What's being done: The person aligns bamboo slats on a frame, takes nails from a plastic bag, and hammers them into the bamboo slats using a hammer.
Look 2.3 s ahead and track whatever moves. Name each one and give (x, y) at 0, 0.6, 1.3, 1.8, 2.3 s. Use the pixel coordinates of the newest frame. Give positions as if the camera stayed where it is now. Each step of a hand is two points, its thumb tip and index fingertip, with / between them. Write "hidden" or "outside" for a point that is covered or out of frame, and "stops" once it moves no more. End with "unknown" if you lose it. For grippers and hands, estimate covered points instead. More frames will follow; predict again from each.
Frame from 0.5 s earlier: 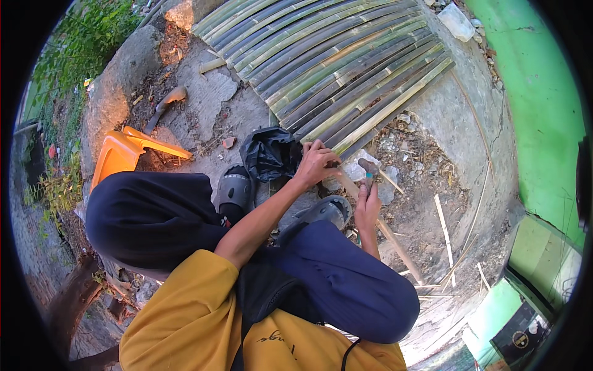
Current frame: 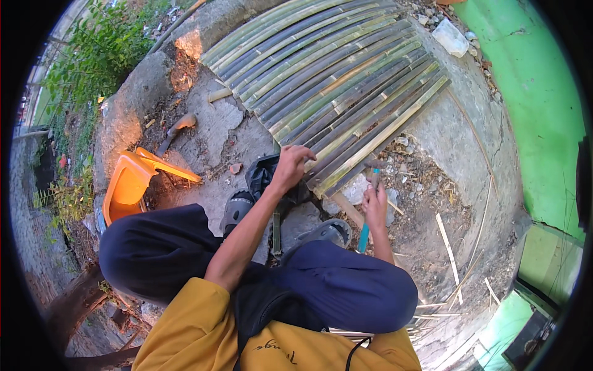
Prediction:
hammer with teal handle: (372, 198) (395, 177) (364, 261) (337, 216) (340, 215)
left hand: (306, 159)/(315, 153) (294, 134)/(296, 130) (330, 172)/(332, 147) unknown
right hand: (372, 184)/(370, 177) (397, 162)/(394, 157) (373, 241)/(375, 238) (333, 220)/(342, 213) (334, 218)/(343, 210)

